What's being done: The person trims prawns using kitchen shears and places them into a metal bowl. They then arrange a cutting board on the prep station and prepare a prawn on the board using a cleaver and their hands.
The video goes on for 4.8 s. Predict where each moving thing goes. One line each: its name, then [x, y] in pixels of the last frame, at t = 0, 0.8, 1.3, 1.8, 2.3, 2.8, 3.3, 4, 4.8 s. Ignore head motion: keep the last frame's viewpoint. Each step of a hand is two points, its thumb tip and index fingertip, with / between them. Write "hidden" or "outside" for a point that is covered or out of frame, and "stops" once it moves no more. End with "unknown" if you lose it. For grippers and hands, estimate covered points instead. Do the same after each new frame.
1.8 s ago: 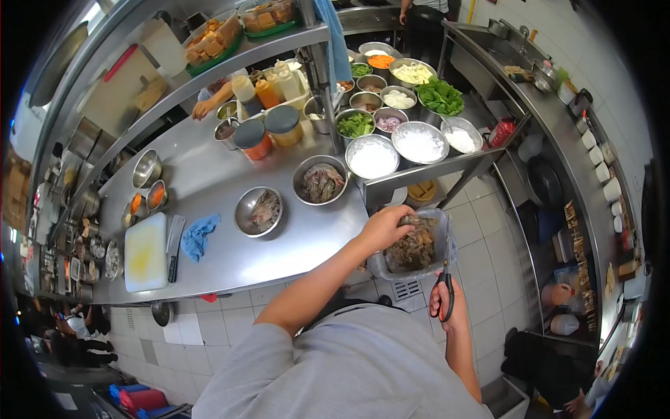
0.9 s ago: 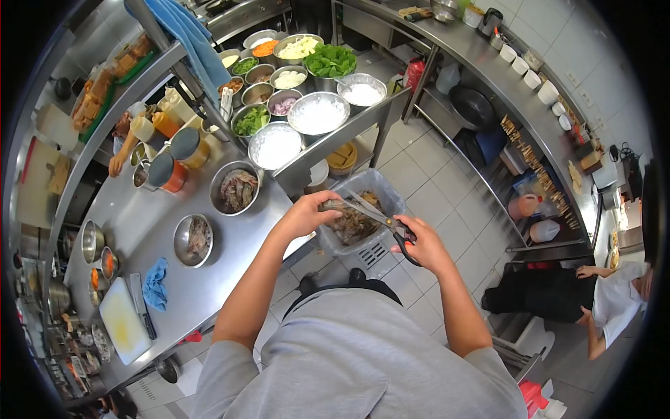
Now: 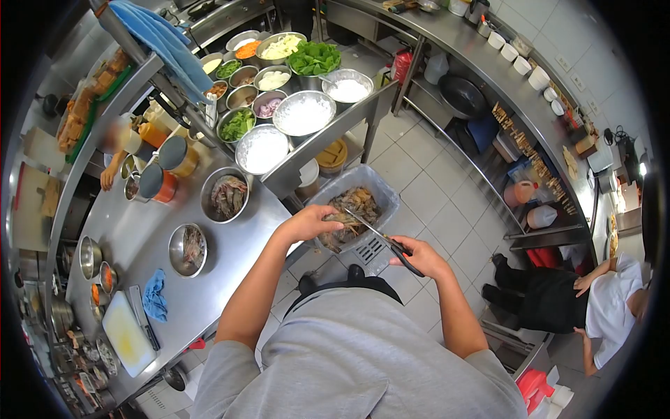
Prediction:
black-handled kitchen shears: [387, 240] [394, 241] [373, 229] [372, 237] [371, 247] [380, 238] [367, 231] [367, 253] [369, 256]
raw grey prawn: [339, 218] [335, 212] [324, 204] [329, 209] [332, 220] [321, 214] [304, 216] [302, 227] [301, 225]
left hand: [341, 227]/[340, 221] [339, 219]/[339, 213] [324, 200]/[323, 193] [328, 206]/[326, 199] [333, 213]/[328, 209] [322, 220]/[316, 210] [306, 222]/[308, 214] [306, 238]/[314, 223] [306, 236]/[312, 224]
right hand: [389, 263]/[390, 240] [388, 261]/[394, 242] [373, 257]/[379, 223] [372, 262]/[379, 231] [373, 268]/[380, 250] [385, 263]/[392, 233] [385, 254]/[379, 222] [387, 276]/[367, 263] [389, 289]/[366, 262]

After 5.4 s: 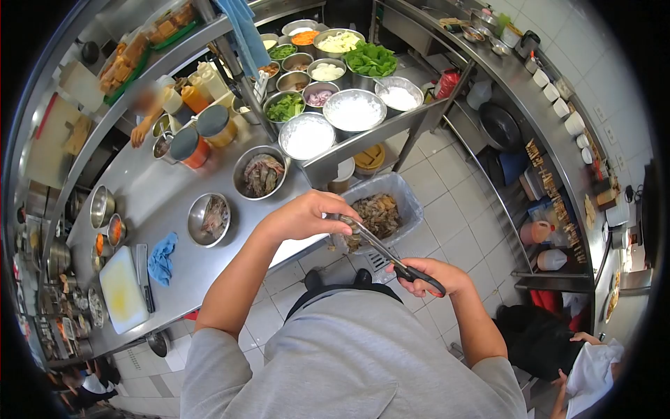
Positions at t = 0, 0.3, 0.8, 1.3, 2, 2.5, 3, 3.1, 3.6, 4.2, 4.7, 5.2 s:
left hand: [351, 235]/[359, 222] [352, 234]/[360, 221] [346, 220]/[354, 208] [349, 230]/[355, 218] [343, 221]/[351, 210] [350, 230]/[356, 219] [349, 225]/[356, 214] [346, 220]/[353, 211] [351, 229]/[358, 219] [351, 220]/[359, 212] [347, 222]/[355, 216] [344, 225]/[349, 219]
right hand: [412, 292]/[387, 272] [411, 289]/[388, 271] [409, 289]/[391, 262] [410, 288]/[391, 268] [405, 287]/[388, 263] [408, 288]/[389, 265] [405, 284]/[392, 262] [406, 285]/[390, 260] [404, 289]/[386, 265] [405, 285]/[388, 260] [399, 284]/[384, 257] [400, 281]/[387, 257]

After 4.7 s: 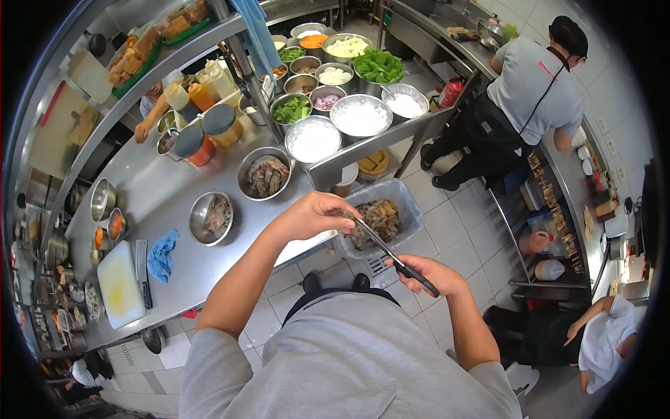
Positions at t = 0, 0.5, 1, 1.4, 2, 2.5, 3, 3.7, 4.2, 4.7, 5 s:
black-handled kitchen shears: [393, 257] [393, 258] [393, 259] [401, 249] [394, 247] [389, 267] [350, 281] [339, 284] [353, 252] [425, 218] [436, 207]
raw grey prawn: [342, 215] [342, 218] [340, 224] [336, 224] [256, 200] hidden hidden hidden hidden hidden hidden
raw orange-grey prawn: hidden hidden hidden hidden hidden hidden hidden [212, 222] [228, 200] [348, 180] [370, 183]
left hand: [353, 226]/[360, 220] [349, 229]/[354, 223] [345, 233]/[345, 223] [337, 229]/[339, 222] [234, 198]/[238, 197] [198, 204]/[193, 197] [218, 225]/[210, 224] [213, 231]/[209, 225] [223, 213]/[226, 199] [346, 193]/[342, 176] [371, 194]/[367, 181]
right hand: [400, 288]/[387, 262] [401, 286]/[389, 262] [401, 287]/[389, 263] [406, 281]/[394, 259] [395, 269]/[384, 251] [385, 285]/[379, 269] [347, 302]/[345, 285] [336, 305]/[335, 287] [350, 284]/[359, 246] [429, 249]/[440, 215] [445, 232]/[449, 206]

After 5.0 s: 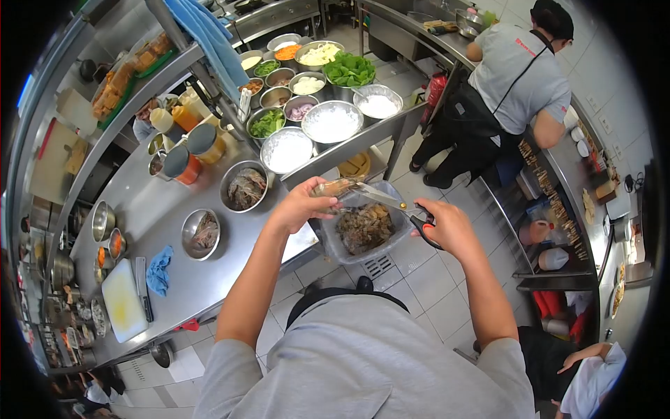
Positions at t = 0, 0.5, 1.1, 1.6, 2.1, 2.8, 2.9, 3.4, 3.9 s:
black-handled kitchen shears: [404, 207] [403, 213] [392, 219] [387, 239] [386, 246] [375, 239] [375, 239] [372, 256] [398, 251]
raw orange-grey prawn: [334, 189] [344, 191] [334, 205] [346, 226] [345, 235] [334, 214] [334, 217] [338, 227] [335, 223]
left hand: [335, 199]/[332, 187] [346, 197]/[344, 193] [342, 214]/[342, 205] [347, 231]/[350, 229] [347, 238]/[348, 240] [334, 209]/[334, 209] [334, 211]/[334, 211] [338, 219]/[339, 218] [337, 229]/[331, 219]
right hand: [415, 233]/[419, 204] [415, 233]/[417, 214] [398, 247]/[400, 215] [391, 263]/[393, 241] [390, 267]/[390, 252] [376, 268]/[385, 236] [375, 267]/[385, 235] [370, 277]/[380, 257] [390, 269]/[397, 250]

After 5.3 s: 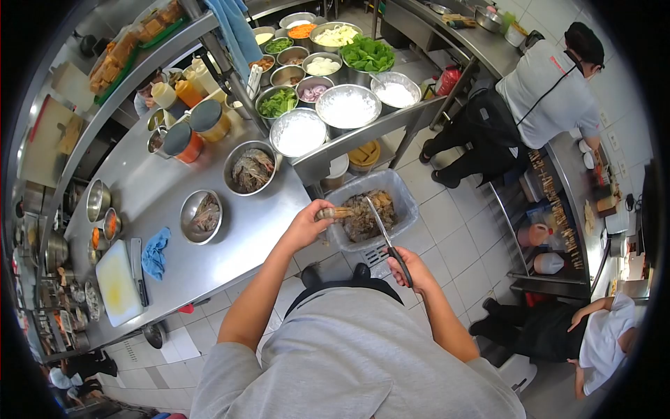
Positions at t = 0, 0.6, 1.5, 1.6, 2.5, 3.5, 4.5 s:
black-handled kitchen shears: [387, 242] [387, 238] [386, 245] [387, 251] [381, 256] [374, 256] [374, 255]
raw orange-grey prawn: [335, 213] [325, 211] [323, 215] [322, 218] [322, 215] [315, 221] [313, 218]
left hand: [332, 221]/[332, 210] [327, 219]/[327, 207] [327, 225]/[332, 210] [327, 228]/[333, 213] [324, 232]/[334, 215] [326, 237]/[335, 222] [321, 231]/[326, 219]
right hand: [386, 260]/[383, 252] [396, 270]/[398, 233] [398, 276]/[392, 244] [399, 277]/[389, 251] [391, 283]/[376, 263] [387, 284]/[370, 264] [390, 283]/[370, 264]

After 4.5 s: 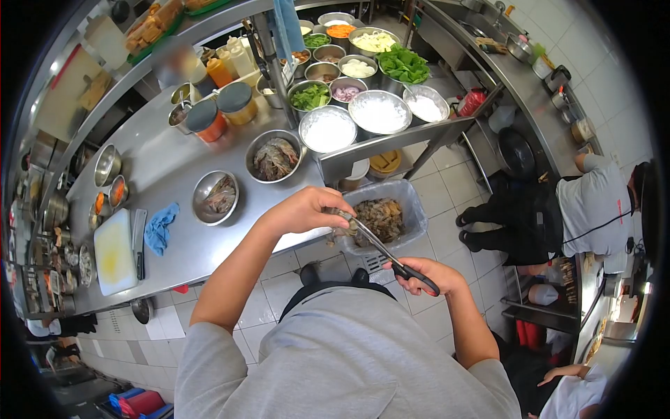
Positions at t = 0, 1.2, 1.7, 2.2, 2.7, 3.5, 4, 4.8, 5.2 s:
black-handled kitchen shears: [392, 259] [395, 258] [391, 260] [392, 259] [391, 257] [393, 255] [392, 254] [393, 255] [406, 248]
right hand: [403, 288]/[385, 267] [404, 287]/[386, 265] [402, 288]/[385, 270] [402, 288]/[386, 264] [398, 285]/[383, 262] [399, 281]/[385, 259] [398, 280]/[384, 258] [397, 281]/[387, 260] [404, 279]/[394, 255]

